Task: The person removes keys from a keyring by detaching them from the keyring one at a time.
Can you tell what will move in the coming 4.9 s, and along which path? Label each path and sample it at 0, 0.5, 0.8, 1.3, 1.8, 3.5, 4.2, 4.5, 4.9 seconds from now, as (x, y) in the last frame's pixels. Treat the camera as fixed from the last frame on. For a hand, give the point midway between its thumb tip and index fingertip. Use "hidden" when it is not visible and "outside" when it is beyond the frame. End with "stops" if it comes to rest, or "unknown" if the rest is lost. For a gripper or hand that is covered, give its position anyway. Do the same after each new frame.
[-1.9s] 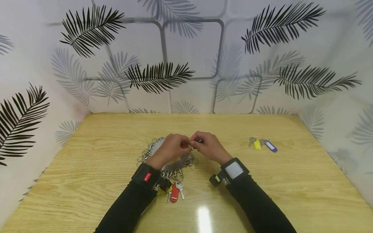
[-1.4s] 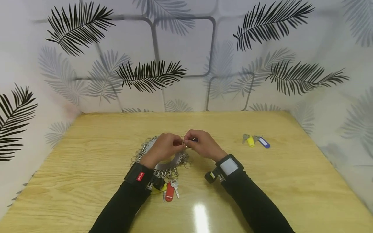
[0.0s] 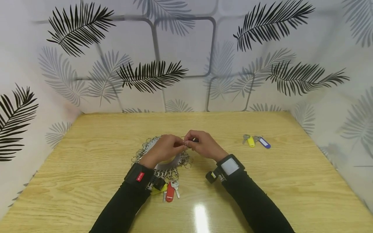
metal key organizer ring: (162, 157) (162, 157) (162, 157) (162, 157) (162, 157) (164, 154) (162, 149) stops
key with blue tag: hidden (189, 143) (186, 143) (183, 145) (189, 137) (231, 141) stops
key with red tag: (171, 191) (171, 191) (171, 191) (171, 191) (171, 191) (171, 191) (186, 166) stops
left hand: (187, 146) (187, 143) (185, 140) (182, 135) (182, 135) (167, 163) (167, 158) (177, 151) (182, 150)

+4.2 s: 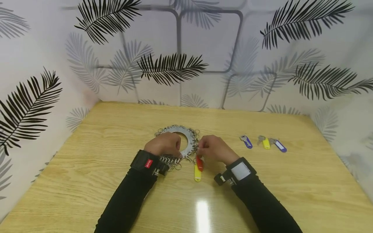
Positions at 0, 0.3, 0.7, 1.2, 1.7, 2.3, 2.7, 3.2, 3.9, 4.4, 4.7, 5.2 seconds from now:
key with red tag: (199, 162) (198, 160) (198, 160) (197, 159) (202, 158) (205, 148) stops
left hand: (181, 152) (191, 146) (196, 146) (198, 145) (198, 145) (199, 141) (201, 142) (200, 139) (198, 140) stops
right hand: (199, 149) (199, 143) (199, 141) (196, 140) (197, 142) (199, 139) (200, 137) (201, 135) (200, 135) (201, 136) stops

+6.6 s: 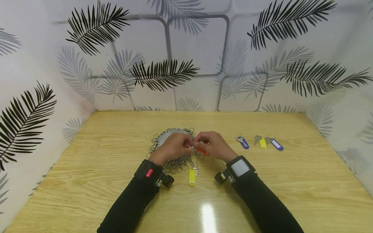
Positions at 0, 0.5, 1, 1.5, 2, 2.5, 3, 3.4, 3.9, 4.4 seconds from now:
metal key organizer ring: (174, 148) (174, 148) (174, 148) (174, 148) (175, 148) (177, 147) (177, 147) (176, 146) (177, 133) (178, 129)
key with red tag: (200, 150) (201, 150) (202, 148) (198, 146) (194, 145) (228, 141) (231, 143) stops
key with yellow tag: (192, 176) (192, 176) (192, 176) (192, 176) (192, 176) (192, 176) (192, 176) (192, 176) (192, 160) (192, 155)
left hand: (193, 147) (195, 146) (195, 148) (194, 137) (192, 133) (191, 149) (186, 153) (181, 157) (185, 148) (188, 142)
right hand: (195, 143) (195, 143) (196, 140) (195, 138) (195, 138) (227, 136) (222, 133) (190, 155) (194, 143) (193, 146)

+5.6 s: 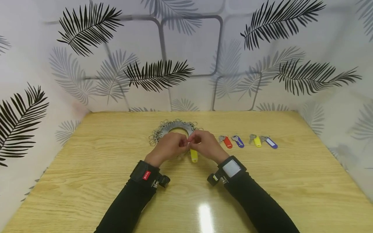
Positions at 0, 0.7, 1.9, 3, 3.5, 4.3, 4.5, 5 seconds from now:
key with yellow tag: (194, 154) (197, 150) stops

